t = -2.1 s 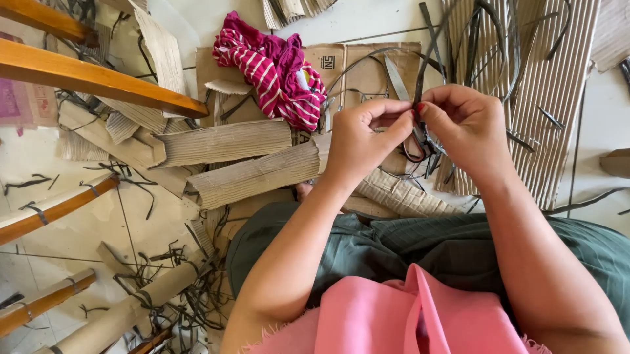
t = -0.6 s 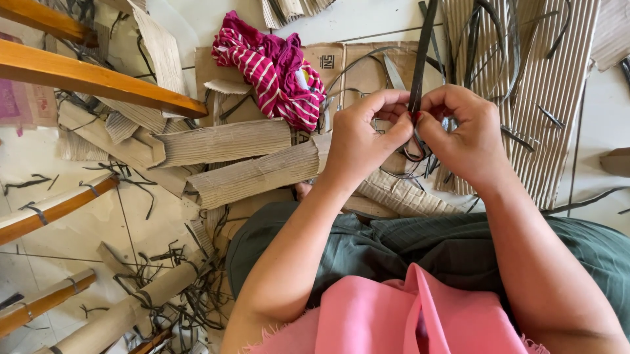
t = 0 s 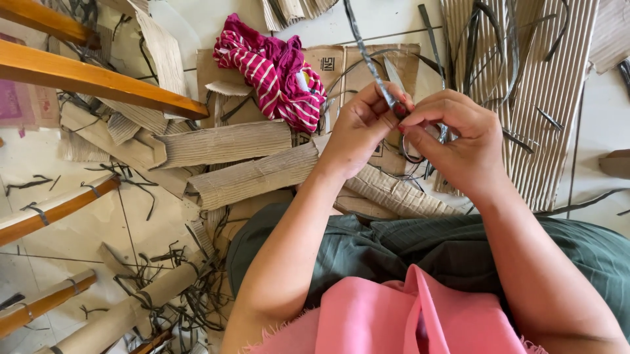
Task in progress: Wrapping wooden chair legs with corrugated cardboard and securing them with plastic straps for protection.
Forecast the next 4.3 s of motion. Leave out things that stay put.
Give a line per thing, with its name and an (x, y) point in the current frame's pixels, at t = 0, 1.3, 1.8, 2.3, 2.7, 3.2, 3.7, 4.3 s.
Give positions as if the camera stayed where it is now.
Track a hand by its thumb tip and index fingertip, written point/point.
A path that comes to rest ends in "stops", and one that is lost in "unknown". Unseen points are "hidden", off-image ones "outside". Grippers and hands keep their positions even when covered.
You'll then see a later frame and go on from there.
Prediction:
black plastic strap: (379, 79) (384, 133) (354, 189) outside outside outside (307, 262) (257, 138)
long corrugated cardboard strip: (258, 175) (258, 175) (268, 169) (348, 265) (391, 310) (399, 290) (261, 205) (217, 267)
left hand: (407, 105)/(405, 94) (316, 163)/(302, 134) (342, 205)/(330, 170) (344, 344)/(334, 345) outside outside (181, 281)/(181, 279) (83, 344)/(129, 307)
right hand: (403, 122)/(406, 120) (398, 163)/(392, 150) (349, 185)/(349, 183) outside outside outside (253, 302)/(266, 245) (260, 173)/(265, 134)

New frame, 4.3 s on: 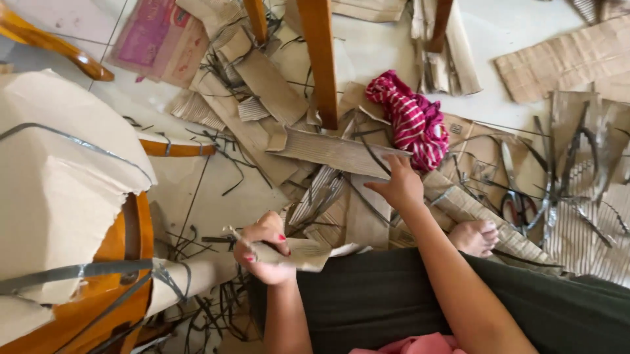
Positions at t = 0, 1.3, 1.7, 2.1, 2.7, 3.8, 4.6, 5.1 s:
black plastic strap: (377, 158) (461, 260) (533, 108) outside outside hidden hidden outside
long corrugated cardboard strip: (300, 256) (317, 256) (330, 174) (332, 178) (361, 174) (351, 137) (408, 168) (493, 213)
folded corrugated cardboard strip: (340, 153) (310, 189) stops
pink striped cloth: (411, 120) (411, 120) (396, 110) (470, 128) (477, 156) (467, 131) (467, 131) (469, 121)
wooden chair with cardboard-covered round seat: (317, 29) (317, 29) (317, 29) (317, 29) (317, 29) outside outside outside
left hand: (242, 256)/(279, 242) (239, 250)/(289, 241) (276, 120)/(294, 127) (277, 127)/(293, 125) (307, 109)/(329, 112) (327, 101)/(308, 80) (385, 135)/(383, 125) (432, 216)/(429, 206)
right hand: (367, 186)/(383, 158) (399, 200)/(410, 179) (399, 154)/(404, 129) (490, 127)/(499, 128) (502, 132)/(508, 132) (289, 96)/(300, 82) (389, 160)/(391, 139) (468, 150)/(471, 138)

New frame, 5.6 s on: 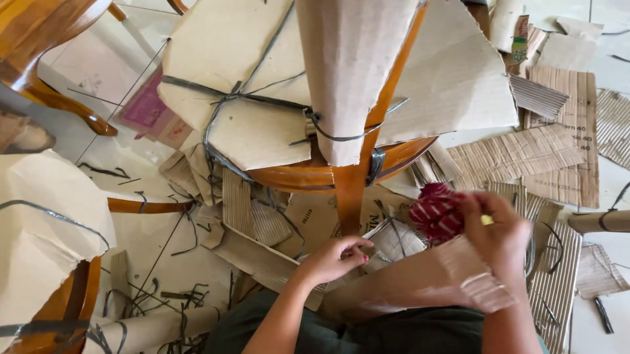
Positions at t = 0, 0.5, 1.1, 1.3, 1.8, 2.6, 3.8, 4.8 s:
pink striped cloth: (440, 211) (430, 162) (413, 174) (421, 172) (400, 227) (395, 240) (405, 256) (396, 232)
wooden chair with cardboard-covered round seat: (335, 93) (335, 93) (342, 86) (342, 85) (336, 91) (314, 116) (302, 114) (316, 110)
left hand: (364, 259)/(372, 248) (346, 225)/(339, 217) (371, 221)/(351, 197) (369, 220)/(351, 197) (363, 223)/(352, 213) (326, 243)/(312, 242) (318, 230)/(299, 218) (322, 233)/(297, 219)
right hand: (467, 200)/(467, 198) (409, 170)/(418, 147) (430, 175)/(424, 154) (411, 171)/(421, 143) (413, 174)/(421, 147) (413, 190)/(411, 180) (323, 265)/(313, 222) (416, 177)/(419, 169)

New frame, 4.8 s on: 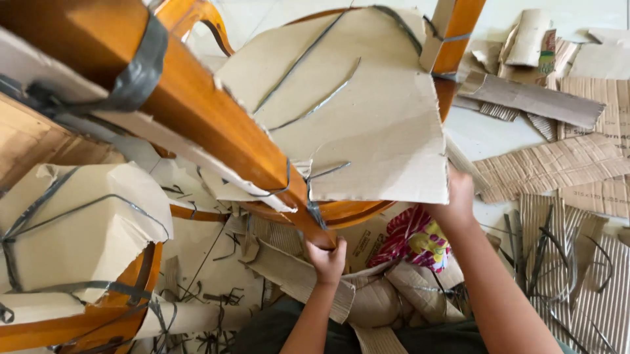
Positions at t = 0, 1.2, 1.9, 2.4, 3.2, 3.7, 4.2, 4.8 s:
pink striped cloth: (413, 238) (370, 276) (385, 244) (386, 250) (384, 258) (400, 260) (398, 258) (373, 253)
wooden chair with cardboard-covered round seat: (330, 123) (320, 122) (356, 128) stops
left hand: (341, 237)/(317, 223) (332, 246)/(336, 231) (407, 235)/(395, 220) (366, 248)/(365, 233) (337, 227)/(334, 223) (335, 227)/(333, 225) (330, 226)/(329, 223) (312, 223)/(310, 217)
right hand: (426, 181)/(429, 173) (333, 267)/(343, 237) (387, 231)/(398, 226) (406, 235)/(408, 228) (373, 229)/(383, 225) (380, 235)/(383, 222) (374, 238)/(383, 217) (369, 245)/(364, 228)

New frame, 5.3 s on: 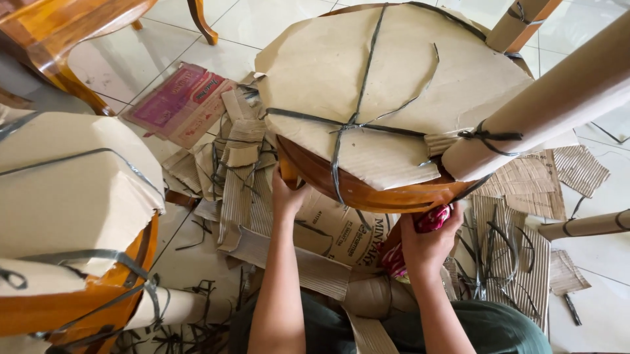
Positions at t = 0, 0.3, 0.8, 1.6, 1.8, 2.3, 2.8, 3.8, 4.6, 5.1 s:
pink striped cloth: (413, 238) (419, 237) (469, 234) (468, 241) (470, 237) (466, 239) (452, 234) (422, 287) (419, 278) (432, 272)
wooden chair with cardboard-covered round seat: (396, 106) (396, 105) (417, 100) (424, 117) (425, 117) (423, 117) (421, 116) (437, 105) (428, 126) (425, 125)
left hand: (316, 175)/(288, 160) (306, 175)/(290, 170) (343, 212)/(324, 196) (348, 222)/(337, 217) (350, 222)/(339, 215) (347, 221)/(336, 208) (347, 221)/(334, 206) (365, 216)/(347, 197) (350, 231)/(342, 212) (349, 229)/(341, 210)
right hand: (406, 215)/(458, 202) (414, 208)/(440, 202) (484, 192)/(502, 180) (485, 239)/(490, 235) (499, 213)/(502, 217) (496, 226)/(495, 207) (450, 240)/(442, 222) (351, 282)/(353, 280) (459, 243)/(465, 246) (399, 251)/(397, 235)

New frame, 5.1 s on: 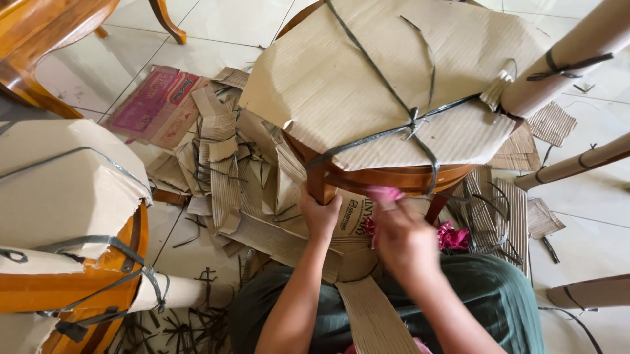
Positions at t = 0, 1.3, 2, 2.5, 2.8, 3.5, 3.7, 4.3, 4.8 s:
pink striped cloth: (408, 224) (391, 233) (404, 225) (388, 235) (415, 246) (410, 226) (421, 224) (420, 235) (423, 236)
wooden chair with cardboard-covered round seat: (389, 90) (392, 90) (394, 87) (394, 89) (394, 88) (384, 95) (382, 98) (387, 91) (419, 90)
left hand: (333, 201)/(323, 185) (335, 203)/(321, 188) (338, 203)/(322, 189) (339, 206)/(323, 190) (337, 198)/(327, 182) (351, 198)/(351, 187) (364, 207)/(359, 191) (349, 205)/(356, 184) (354, 201)/(366, 186)
right hand: (377, 210)/(374, 196) (334, 211)/(338, 173) (365, 215)/(376, 188) (401, 213)/(413, 185) (452, 226)/(459, 212) (456, 177)/(451, 183) (466, 171)/(467, 174) (346, 221)/(373, 204) (391, 210)/(410, 196)

